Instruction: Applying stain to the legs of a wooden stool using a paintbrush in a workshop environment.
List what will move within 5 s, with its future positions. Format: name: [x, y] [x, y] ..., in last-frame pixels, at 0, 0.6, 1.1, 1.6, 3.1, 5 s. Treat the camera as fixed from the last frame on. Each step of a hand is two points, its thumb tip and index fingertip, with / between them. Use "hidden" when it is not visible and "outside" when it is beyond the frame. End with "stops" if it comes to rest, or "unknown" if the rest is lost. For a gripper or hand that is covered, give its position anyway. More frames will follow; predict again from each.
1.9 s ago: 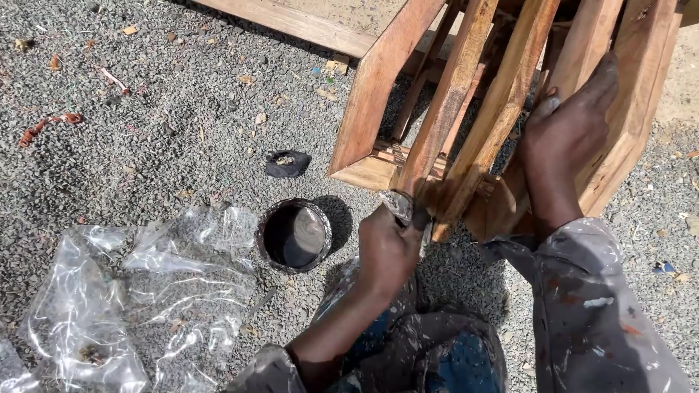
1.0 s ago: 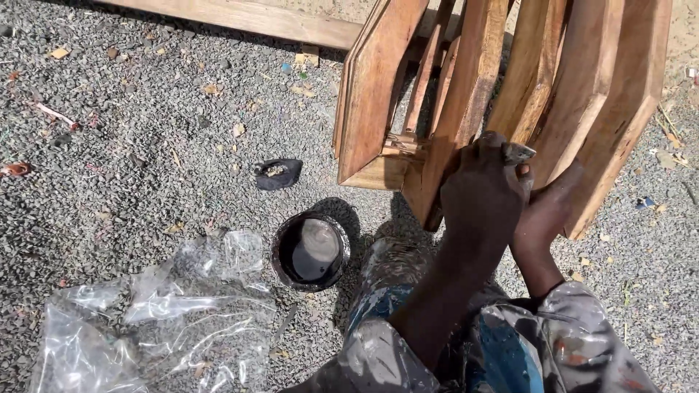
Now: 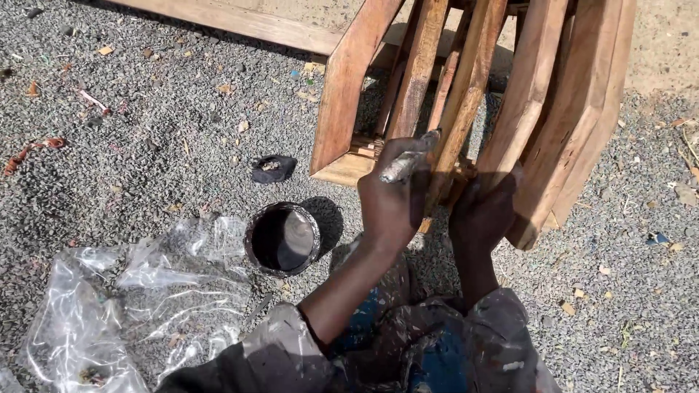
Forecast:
paint-spattered paintbrush: [410, 162] [448, 230] [473, 207] [472, 131] [296, 121] outside
left hand: [437, 159]/[432, 145] [432, 238]/[465, 231] [431, 222]/[504, 193] [443, 147]/[498, 105] [331, 143]/[328, 124] outside/[513, 2]
right hand: [476, 179]/[503, 172] [477, 174]/[519, 142] [478, 183]/[526, 145] [457, 221]/[512, 183] [507, 146]/[561, 115] [495, 152]/[512, 121]

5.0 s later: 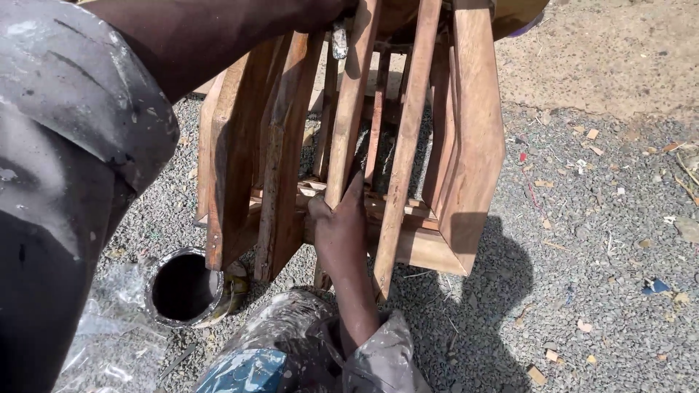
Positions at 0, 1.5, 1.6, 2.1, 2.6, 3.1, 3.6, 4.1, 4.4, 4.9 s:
paint-spattered paintbrush: [340, 35] [338, 278] [362, 179] [259, 321] [175, 283] [106, 304] [126, 251] [304, 202] [304, 209] [332, 222]
left hand: [323, 54]/[335, 59] [266, 245]/[314, 233] [293, 166]/[311, 169] [227, 335]/[254, 313] [185, 290]/[183, 293] [122, 304]/[123, 318] [171, 294]/[175, 279] [278, 192]/[272, 200] [281, 187]/[287, 187] [284, 214]/[282, 218]
right hand: [315, 208]/[354, 172] [298, 275]/[324, 243] [312, 301]/[344, 257] [295, 341]/[315, 329] [225, 335]/[240, 312] [240, 324]/[248, 301] [319, 265]/[346, 224] [314, 296]/[348, 243] [311, 286]/[363, 232] [307, 289]/[350, 236]

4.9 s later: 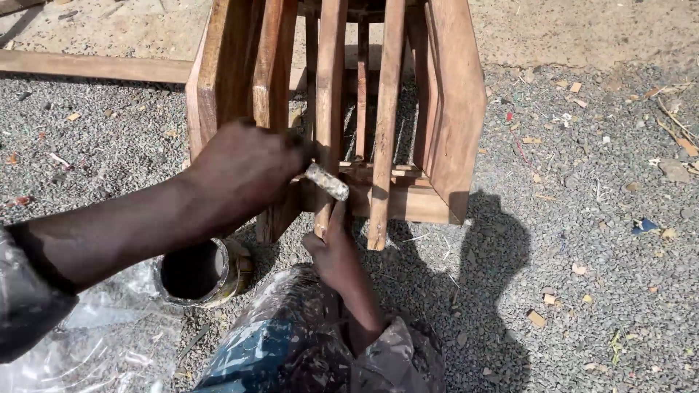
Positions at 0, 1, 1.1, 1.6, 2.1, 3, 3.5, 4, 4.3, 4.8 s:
paint-spattered paintbrush: [317, 175] [347, 134] [355, 38] [325, 127] [313, 2] [280, 270] [344, 101] [277, 223] [237, 296] [180, 305]
left hand: [269, 169]/[269, 175] [295, 153]/[300, 147] [300, 59]/[305, 70] [292, 93]/[276, 101] [275, 27]/[277, 28] [238, 231]/[264, 230] [280, 80]/[282, 91] unknown
right hand: [301, 246]/[338, 194] [308, 245]/[341, 202] [305, 245]/[346, 201] [309, 247]/[352, 201] [307, 244]/[352, 204] [315, 194]/[343, 152] [310, 200]/[349, 164] [311, 194]/[355, 158] [306, 146]/[338, 131] [312, 157]/[313, 199]

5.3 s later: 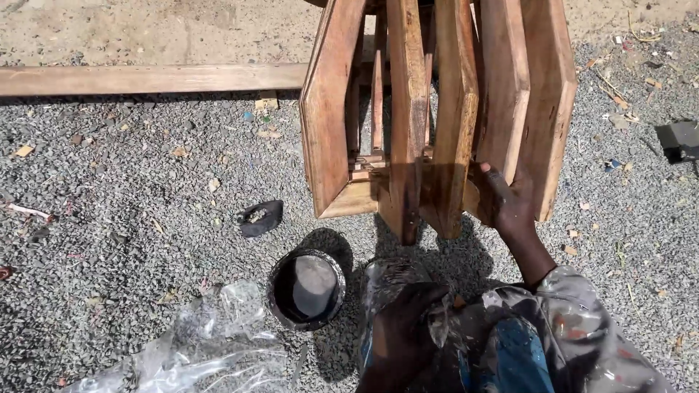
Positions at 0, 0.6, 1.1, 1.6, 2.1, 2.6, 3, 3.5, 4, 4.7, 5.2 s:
paint-spattered paintbrush: [439, 322] [469, 307] [617, 84] [535, 9] outside outside [474, 14] [480, 92] [457, 56] outside [492, 61]
left hand: [432, 316]/[444, 284] [484, 304]/[476, 297] [616, 50]/[594, 78] outside/[541, 1] [478, 2]/outside outside outside [455, 59]/[443, 69] [435, 36]/[424, 40] outside [496, 72]/[483, 65]
right hand: [481, 167]/[482, 164] [471, 265]/[463, 249] [593, 161]/[581, 145] [562, 53]/[573, 9] [512, 71]/[530, 1] [504, 58]/outside [583, 13]/outside [571, 24]/outside outside [545, 36]/outside [512, 59]/outside

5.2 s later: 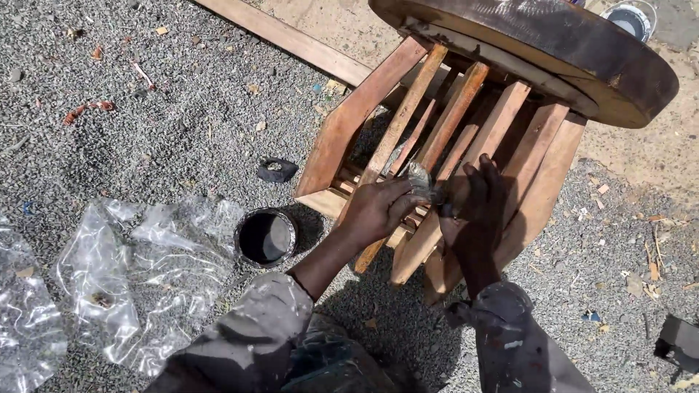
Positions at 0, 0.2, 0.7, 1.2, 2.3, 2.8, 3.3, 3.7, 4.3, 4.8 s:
paint-spattered paintbrush: [421, 186] [427, 152] [460, 132] [338, 251] [351, 168] [296, 187] [258, 228] [262, 223] [301, 307] [381, 266]
left hand: [413, 196]/[419, 183] [414, 164]/[421, 148] [425, 161]/[434, 138] [334, 267]/[339, 258] [345, 184]/[343, 176] [298, 188]/[295, 181] [263, 230]/[260, 223] [268, 224]/[263, 228] [304, 310]/[302, 289] [389, 266]/[373, 248]
right hand: [449, 191]/[468, 162] [452, 189]/[471, 162] [447, 187]/[467, 154] [455, 186]/[446, 199] [416, 232]/[453, 225] [420, 232]/[453, 234] [426, 234]/[455, 235] [415, 230]/[443, 232] [421, 281]/[443, 249] [432, 267]/[435, 244]

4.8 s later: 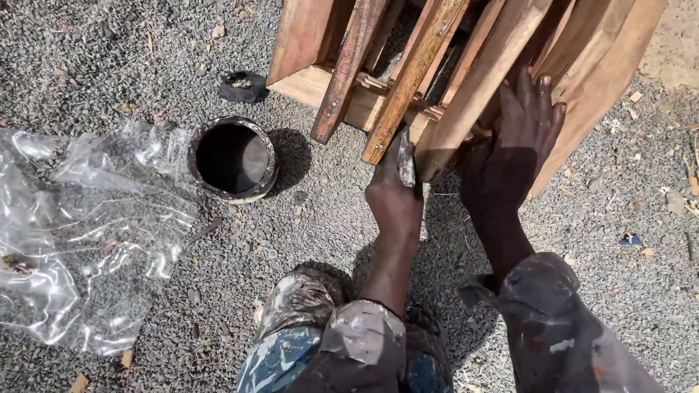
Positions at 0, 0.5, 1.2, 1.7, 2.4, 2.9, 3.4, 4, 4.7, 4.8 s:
paint-spattered paintbrush: [406, 162] [408, 144] [411, 165] [411, 147] [393, 181] [374, 183] [208, 166] [129, 204] [387, 192] [414, 180]
left hand: [418, 159]/[392, 137] [414, 158]/[408, 161] [399, 170]/[398, 133] [419, 169]/[409, 152] [411, 201]/[410, 196] [383, 192]/[392, 205] [221, 167]/[213, 154] [140, 199]/[149, 200] [414, 188]/[414, 195] [422, 177]/[418, 163]
right hand: [495, 134]/[504, 87] [496, 140]/[499, 94] [493, 135]/[499, 92] [497, 125]/[496, 95] [479, 139]/[505, 100] [487, 138]/[496, 100] [325, 251]/[350, 224] [445, 183]/[473, 160] [507, 108]/[544, 62] [506, 98]/[522, 70]

